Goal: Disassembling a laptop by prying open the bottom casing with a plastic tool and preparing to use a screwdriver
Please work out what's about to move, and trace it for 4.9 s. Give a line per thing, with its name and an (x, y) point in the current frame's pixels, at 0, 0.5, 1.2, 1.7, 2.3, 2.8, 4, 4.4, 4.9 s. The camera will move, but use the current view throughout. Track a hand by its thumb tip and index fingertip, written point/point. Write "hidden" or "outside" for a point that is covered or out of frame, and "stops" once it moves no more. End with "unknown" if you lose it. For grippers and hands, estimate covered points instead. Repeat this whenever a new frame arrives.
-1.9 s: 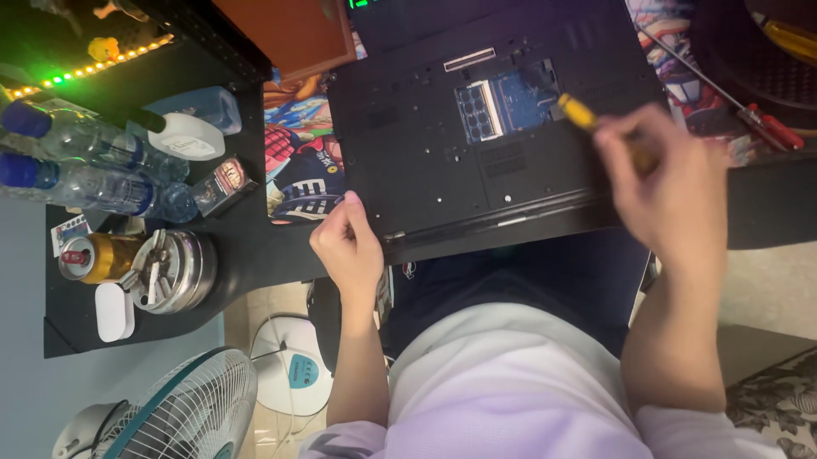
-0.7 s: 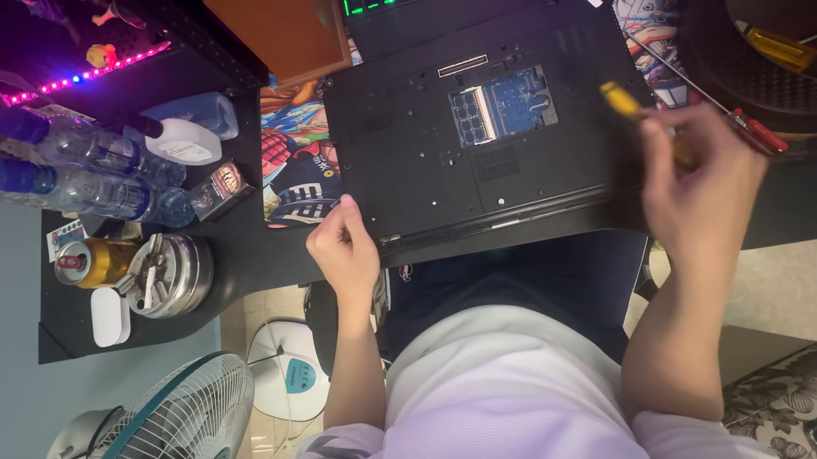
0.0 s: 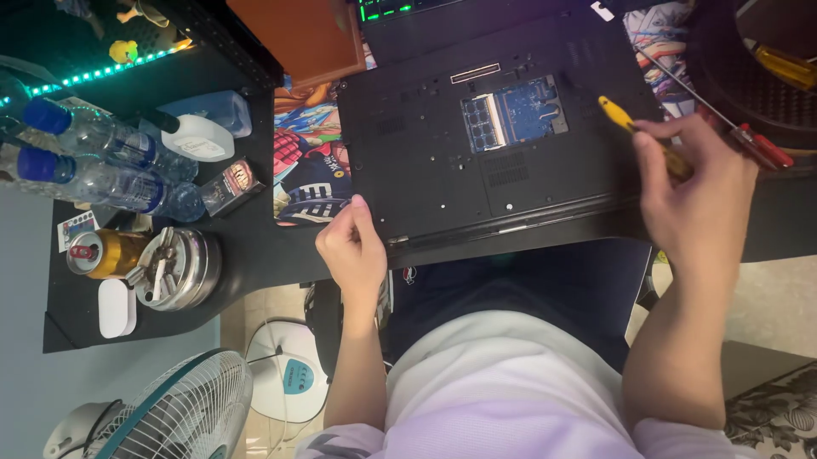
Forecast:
yellow-handled cleaning brush: (624, 120) (638, 119) (641, 134) (657, 142) (651, 119) (635, 104) (579, 113) (649, 121) (686, 141)
right hand: (649, 133)/(646, 133) (668, 129)/(665, 136) (677, 145)/(672, 149) (684, 160)/(682, 164) (674, 139)/(671, 142) (659, 120)/(654, 125) (602, 120)/(599, 123) (659, 142)/(656, 145) (694, 167)/(690, 166)

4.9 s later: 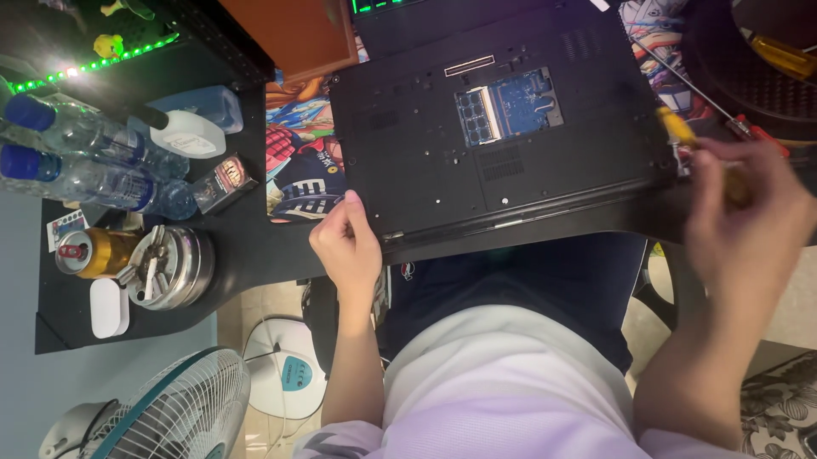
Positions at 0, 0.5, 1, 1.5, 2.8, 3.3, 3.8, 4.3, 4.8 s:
yellow-handled cleaning brush: (683, 134) (661, 155) (565, 182) (566, 198) (589, 208) (598, 204) (598, 206) (610, 199) (622, 195)
right hand: (692, 160)/(687, 159) (669, 184)/(669, 188) (584, 209)/(580, 199) (592, 215)/(588, 212) (627, 221)/(619, 215) (636, 218)/(629, 212) (634, 218)/(627, 209) (644, 216)/(633, 204) (654, 214)/(646, 203)

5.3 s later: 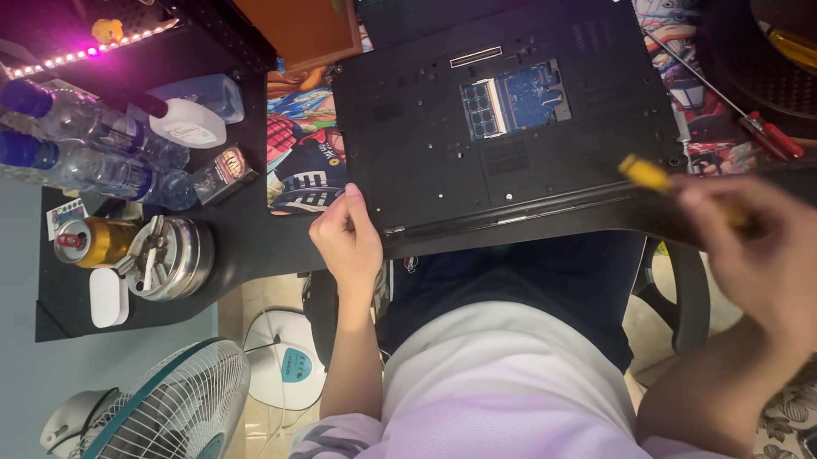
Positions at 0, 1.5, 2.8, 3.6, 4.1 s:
yellow-handled cleaning brush: (652, 177) (699, 169) (728, 163) (571, 140) (589, 134)
right hand: (683, 201)/(679, 191) (729, 191)/(724, 184) (762, 178)/(751, 172) (593, 152)/(587, 144) (611, 146)/(606, 144)

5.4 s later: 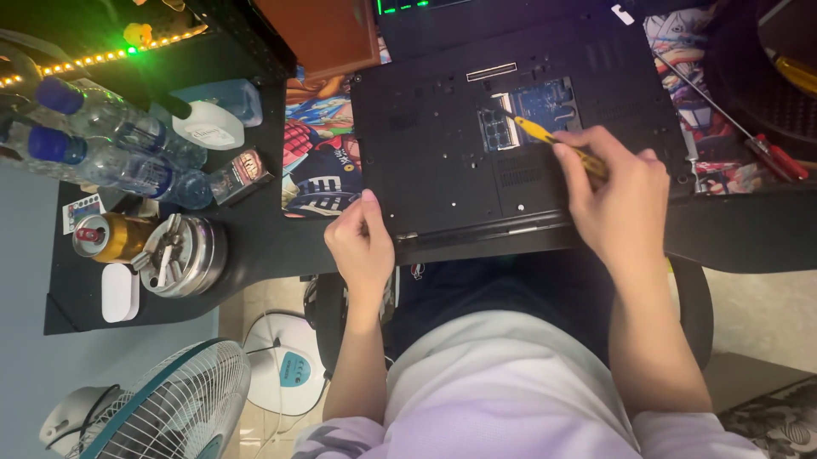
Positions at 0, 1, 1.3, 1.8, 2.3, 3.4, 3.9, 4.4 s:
yellow-handled cleaning brush: (540, 133) (618, 140) (610, 143) (618, 132) (603, 142) (614, 210) (675, 204) (770, 155)
right hand: (560, 147)/(558, 148) (638, 159)/(633, 156) (631, 159)/(626, 156) (634, 151)/(631, 149) (622, 161)/(618, 156) (651, 219)/(639, 208) (717, 211)/(705, 202) (813, 175)/(787, 168)

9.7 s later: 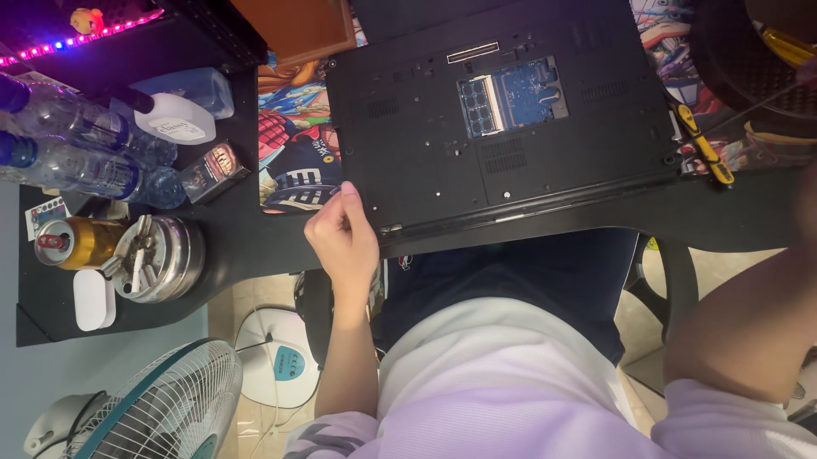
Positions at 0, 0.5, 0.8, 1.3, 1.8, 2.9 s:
long red-handled screwdriver: hidden hidden (775, 90) (763, 82) (707, 126) (627, 140)
left hand: (342, 186)/(360, 230) (344, 189)/(345, 233) stops

